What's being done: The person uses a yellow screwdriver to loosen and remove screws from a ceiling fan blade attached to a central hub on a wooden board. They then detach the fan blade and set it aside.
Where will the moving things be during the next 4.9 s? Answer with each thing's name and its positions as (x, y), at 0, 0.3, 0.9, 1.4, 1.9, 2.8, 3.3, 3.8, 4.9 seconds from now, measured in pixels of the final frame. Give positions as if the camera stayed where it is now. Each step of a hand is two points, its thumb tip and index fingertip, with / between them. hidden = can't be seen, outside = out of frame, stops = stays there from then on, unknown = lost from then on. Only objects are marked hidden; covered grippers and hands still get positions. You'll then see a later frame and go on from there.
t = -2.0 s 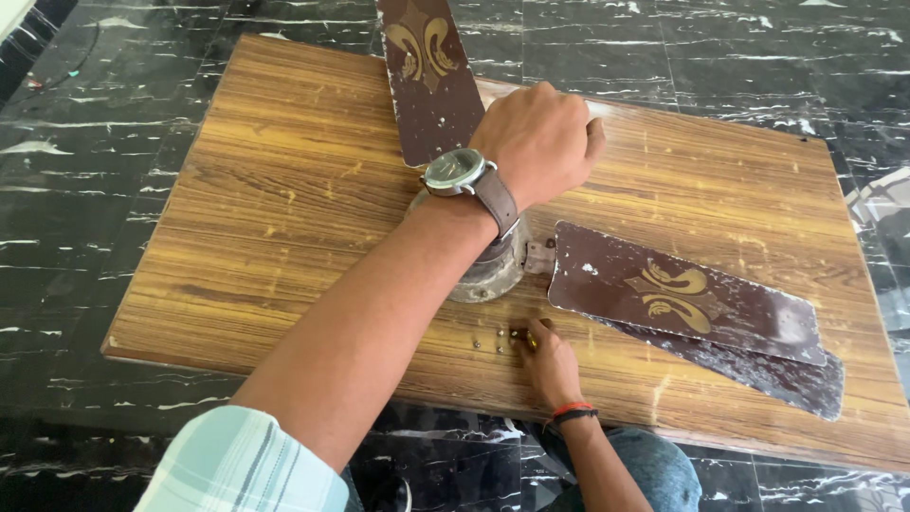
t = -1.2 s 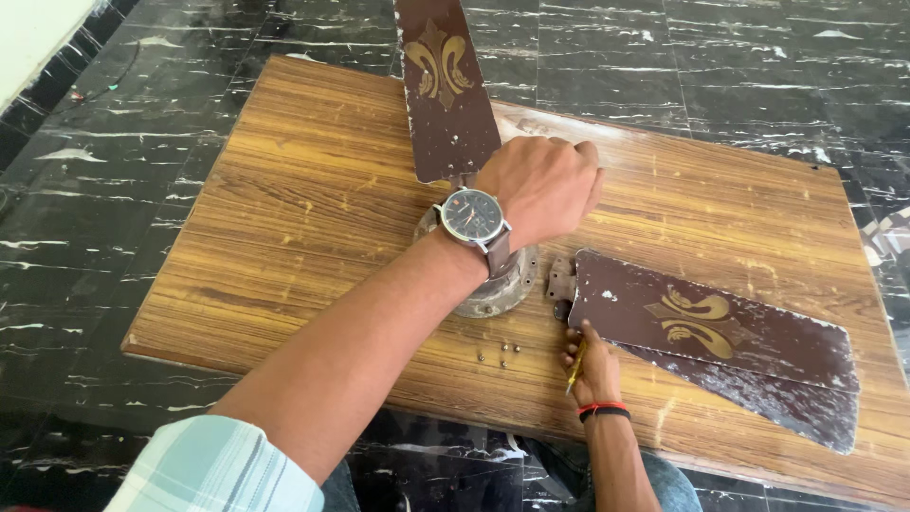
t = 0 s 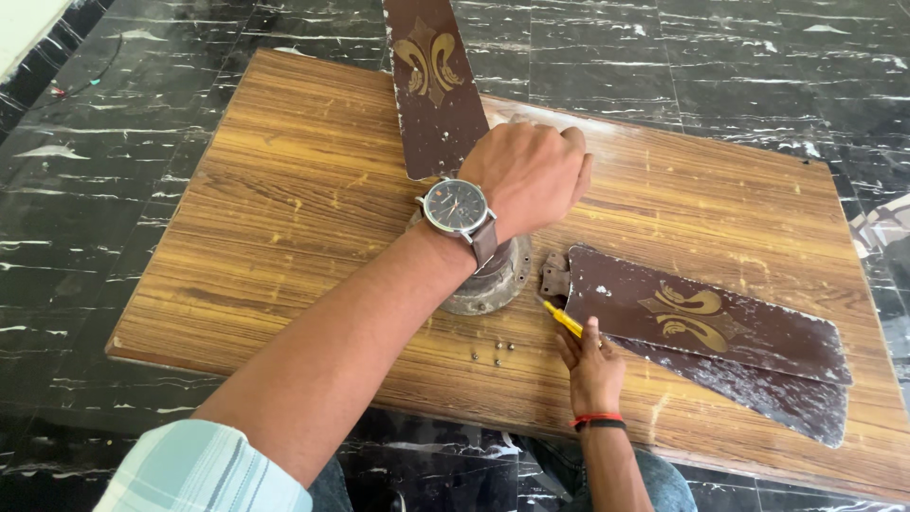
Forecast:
yellow screwdriver: (564, 319) (567, 319) (554, 295) (549, 291) (544, 291) (568, 295) (568, 261) (556, 250) (550, 254)
brown fan blade with gold motif: (431, 70) (431, 70) (431, 70) (431, 70) (450, 80) (693, 313) (680, 309) (682, 297) (685, 297)
ceiling fan motor hub: (476, 269) (477, 268) (480, 267) (493, 263) (495, 264) (492, 261) (494, 257) (500, 249) (502, 250)
left hand: (592, 155)/(553, 165) (588, 149)/(548, 164) (591, 148)/(553, 157) (600, 166)/(557, 157) (639, 191)/(550, 162) (598, 161)/(532, 159) (626, 161)/(565, 152) (639, 156)/(574, 152) (636, 160)/(566, 159)
right hand: (596, 322)/(579, 326) (598, 316)/(579, 324) (555, 307)/(561, 288) (547, 298)/(551, 281) (546, 300)/(546, 285) (570, 297)/(576, 288) (566, 259)/(578, 258) (554, 255)/(567, 235) (554, 250)/(559, 234)

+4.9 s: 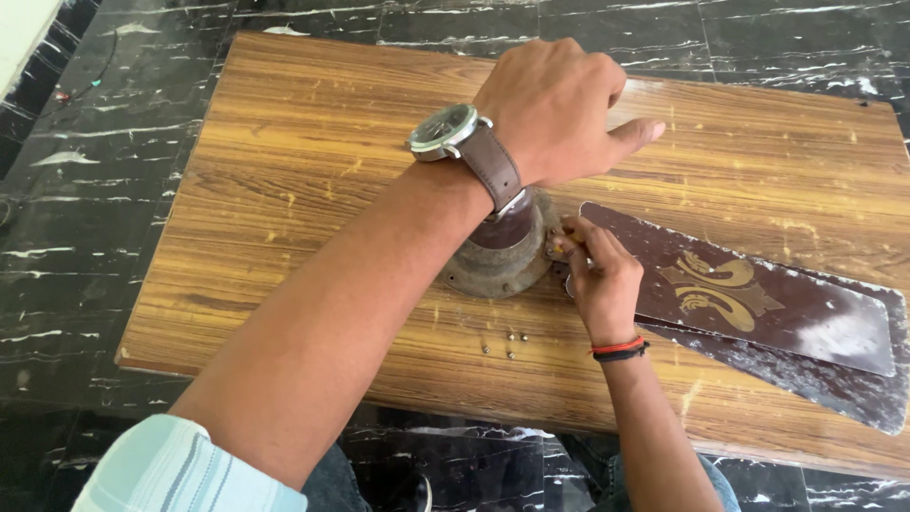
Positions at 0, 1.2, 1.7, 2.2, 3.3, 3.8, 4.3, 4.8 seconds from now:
brown fan blade with gold motif: (722, 289) (723, 286) (724, 287) (711, 285) (702, 286) (702, 286) (700, 287) (697, 294)
left hand: (658, 128)/(569, 133) (674, 142)/(581, 140) (672, 142)/(577, 142) (667, 140)/(578, 142) (661, 141)/(574, 144) (666, 144)/(580, 144) (676, 146)/(593, 142) (659, 152)/(577, 146)
right hand: (565, 237)/(570, 218) (566, 232)/(557, 259) (584, 214)/(570, 234) (559, 223)/(545, 223) (587, 226)/(572, 226) (577, 223)/(564, 231) (575, 227)/(561, 261) (592, 213)/(573, 234)

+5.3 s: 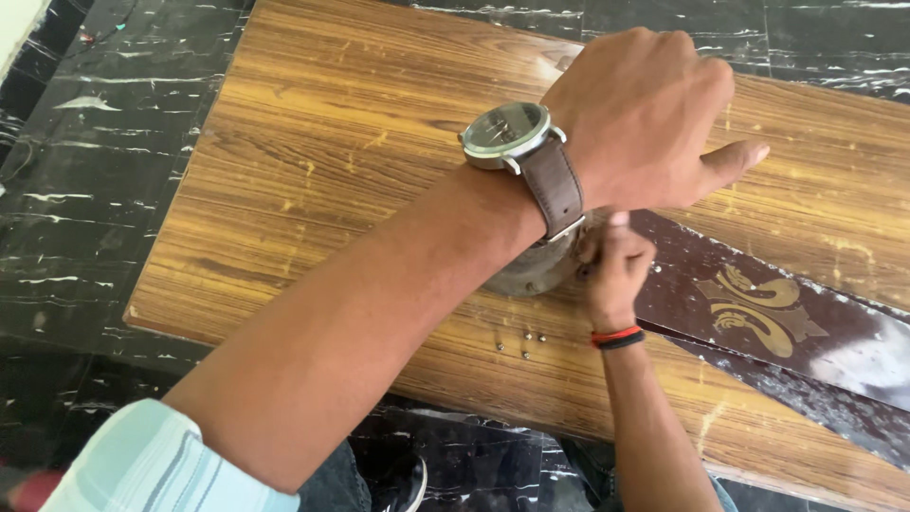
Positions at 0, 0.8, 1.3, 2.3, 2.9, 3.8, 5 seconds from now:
right hand: (619, 219)/(589, 254) (624, 208)/(604, 236) (618, 212)/(604, 228) (596, 239)/(604, 218) (589, 251)/(599, 222) (615, 232)/(620, 203) (600, 242)/(602, 210)

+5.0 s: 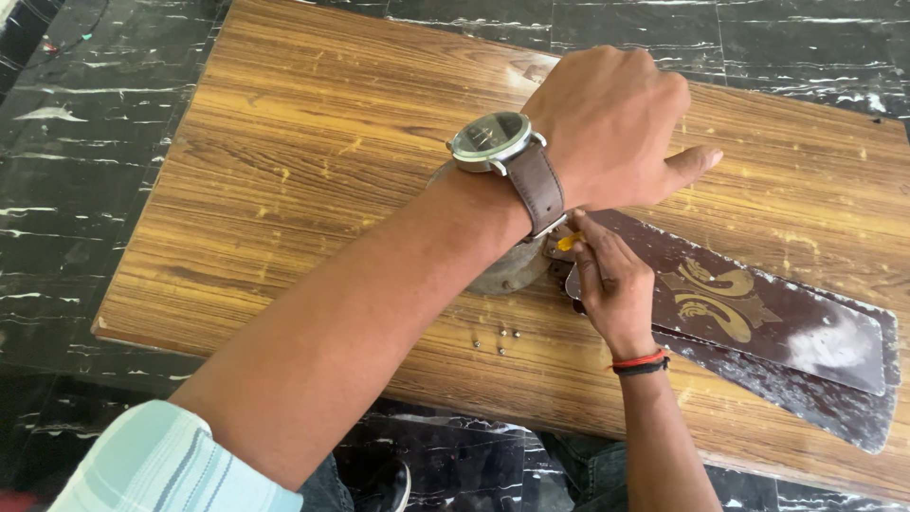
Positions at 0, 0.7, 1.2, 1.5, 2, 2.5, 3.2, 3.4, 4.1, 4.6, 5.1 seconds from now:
left hand: (711, 156)/(621, 145) (713, 162)/(626, 150) (709, 162)/(623, 149) (707, 165)/(629, 155) (701, 151)/(613, 142) (697, 146)/(613, 140) (695, 152)/(611, 142) (691, 149)/(611, 143) (692, 150)/(606, 142) stops
right hand: (577, 245)/(577, 214) (582, 240)/(587, 214) (593, 239)/(593, 215) (593, 243)/(601, 217) (598, 244)/(597, 218) (586, 245)/(594, 215) (598, 243)/(593, 217) (611, 240)/(599, 220) (583, 247)/(588, 212) (576, 249)/(590, 217) (591, 245)/(600, 212)

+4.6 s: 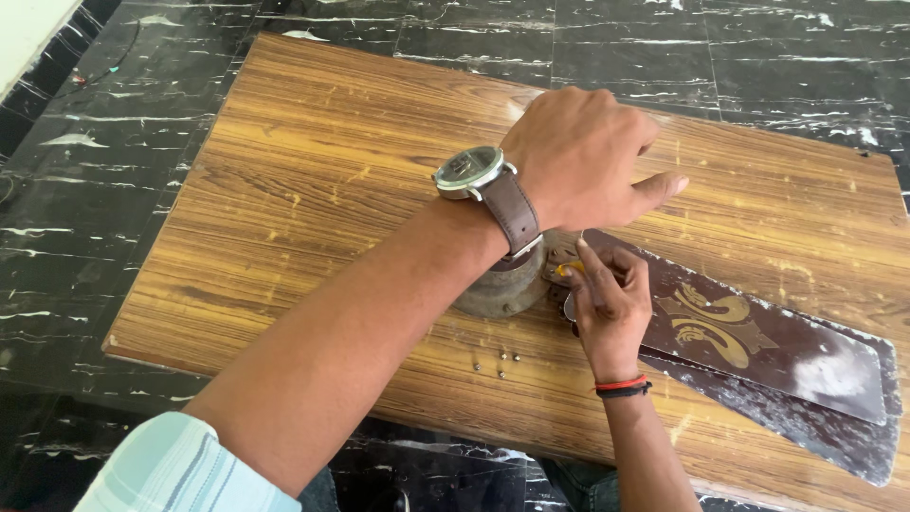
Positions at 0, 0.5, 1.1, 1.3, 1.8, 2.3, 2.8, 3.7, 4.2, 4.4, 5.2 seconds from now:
yellow screwdriver: (572, 267) (576, 265) (574, 266) (587, 261) (601, 350) (592, 355) (582, 361) (576, 390) (568, 377) (564, 371) (552, 350)
brown fan blade with gold motif: (718, 323) (719, 324) (716, 323) (715, 324) (714, 322) (720, 328) (716, 326) (713, 342) stops
ceiling fan motor hub: (500, 272) (499, 271) (499, 272) (498, 272) (498, 272) (501, 274) (498, 274) (491, 276) (491, 277) (482, 263) (479, 261)
left hand: (682, 182)/(597, 176) (678, 180)/(596, 173) (679, 179)/(599, 172) (681, 178)/(603, 170) (675, 176)/(596, 171) (678, 182)/(596, 174) (679, 183)/(596, 175) (686, 192)/(603, 186) (675, 182)/(596, 178) (701, 200)/(619, 190) (712, 217)/(632, 202)
right hand: (573, 273)/(585, 242) (587, 269)/(595, 237) (589, 269)/(593, 237) (603, 257)/(613, 232) (626, 269)/(606, 252) (557, 285)/(551, 270) (559, 272)/(565, 259) (530, 328)/(535, 316) (527, 344)/(522, 333) (529, 349)/(524, 343) (545, 327)/(541, 311)

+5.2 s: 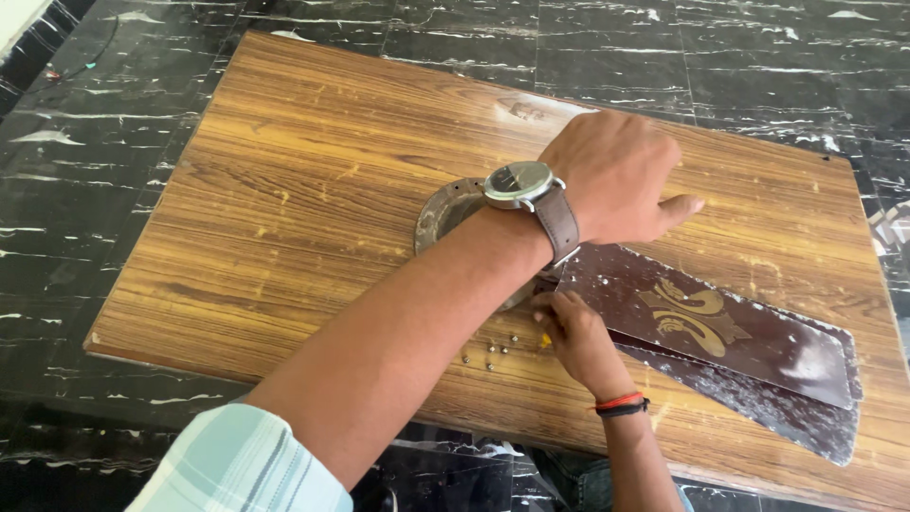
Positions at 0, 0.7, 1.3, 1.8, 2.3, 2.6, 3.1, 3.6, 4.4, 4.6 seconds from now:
yellow screwdriver: (546, 338) (592, 247) (578, 243) (573, 239) (576, 238) (574, 238) (576, 236) (581, 237) (579, 240) (598, 232)
brown fan blade with gold motif: (695, 317) (688, 316) (698, 304) (703, 302) (705, 302) (708, 302) stops
ceiling fan motor hub: (482, 250) (477, 246) (503, 264) (507, 261) stops
left hand: (695, 206)/(624, 193) (689, 200)/(617, 187) (674, 179)/(597, 174) stops
right hand: (540, 316)/(535, 301) (591, 246)/(603, 236) (587, 242)/(598, 229) (579, 241)/(584, 224) (586, 240)/(593, 220) (586, 240)/(591, 224) (582, 243)/(594, 221) (593, 241)/(599, 221) (591, 245)/(599, 222) (612, 246)/(620, 218)

